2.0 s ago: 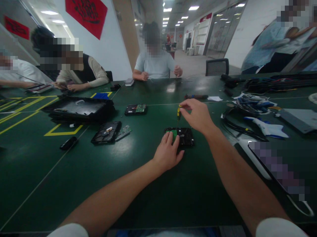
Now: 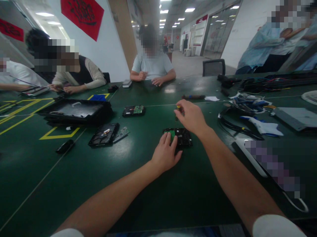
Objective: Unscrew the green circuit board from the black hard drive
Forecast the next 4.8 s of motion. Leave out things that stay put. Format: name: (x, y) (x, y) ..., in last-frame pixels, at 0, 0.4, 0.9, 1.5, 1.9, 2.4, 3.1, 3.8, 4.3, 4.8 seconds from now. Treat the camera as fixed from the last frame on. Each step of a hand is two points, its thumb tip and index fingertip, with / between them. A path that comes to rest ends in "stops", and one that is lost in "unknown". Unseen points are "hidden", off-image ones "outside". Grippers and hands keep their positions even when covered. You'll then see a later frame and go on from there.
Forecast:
yellow and black screwdriver: (177, 116) (176, 116) (177, 116) (177, 116) (175, 116) (177, 116) (190, 112) hidden hidden hidden
left hand: (181, 151)/(177, 136) (181, 151)/(177, 136) (181, 151)/(177, 136) (181, 151)/(177, 136) (181, 151)/(177, 136) (181, 151)/(177, 136) (181, 151)/(177, 136) (182, 152)/(184, 145) (189, 161)/(182, 158) (184, 158)/(186, 154)
right hand: (177, 110)/(177, 106) (177, 110)/(175, 107) (175, 111)/(177, 107) (175, 113)/(176, 106) (175, 111)/(175, 107) (174, 113)/(176, 108) (188, 104)/(185, 99) (184, 116)/(180, 117) (179, 137)/(178, 129) (181, 140)/(181, 131)

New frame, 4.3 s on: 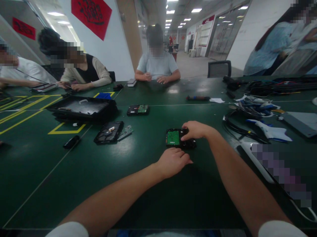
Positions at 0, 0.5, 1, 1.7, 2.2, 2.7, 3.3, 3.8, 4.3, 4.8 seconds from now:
left hand: (192, 162)/(186, 159) (188, 159)/(190, 155) (172, 140)/(171, 128) (171, 126)/(169, 121) (169, 124)/(171, 122) (174, 129)/(173, 123) stops
right hand: (183, 138)/(182, 130) (185, 141)/(185, 132) (183, 142)/(189, 135) (176, 142)/(185, 135) (200, 126)/(199, 126) (196, 128)/(195, 128) (195, 128)/(196, 128) (195, 128)/(195, 129) (196, 128)/(195, 128) (195, 125)/(196, 127)

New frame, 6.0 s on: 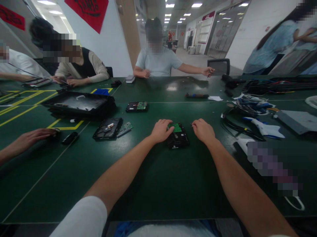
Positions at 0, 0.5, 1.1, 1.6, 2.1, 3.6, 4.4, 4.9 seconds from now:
left hand: (174, 127)/(173, 122) (177, 130)/(178, 124) (177, 132)/(179, 126) stops
right hand: (193, 124)/(192, 125) (195, 121)/(195, 122) (186, 126)/(185, 128) (183, 127)/(182, 129) stops

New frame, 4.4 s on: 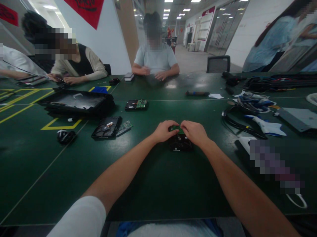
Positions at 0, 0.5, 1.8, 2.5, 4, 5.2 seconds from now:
yellow and black screwdriver: hidden hidden (207, 119) (200, 116) (193, 121) (194, 115)
right hand: (183, 126)/(182, 128) (184, 128)/(182, 129) (204, 114)/(202, 111) (196, 118)/(205, 104) (190, 125)/(198, 113) (190, 119)/(202, 105)

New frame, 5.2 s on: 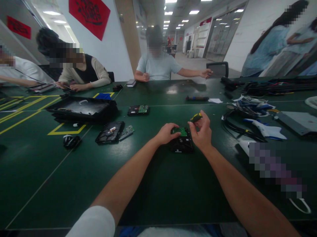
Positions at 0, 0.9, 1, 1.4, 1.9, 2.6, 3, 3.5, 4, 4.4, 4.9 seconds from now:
right hand: (190, 123)/(201, 110) (189, 125)/(199, 112) (188, 125)/(198, 112) (188, 125)/(199, 112) (189, 125)/(198, 112) (189, 126)/(198, 112) (189, 126)/(198, 112) stops

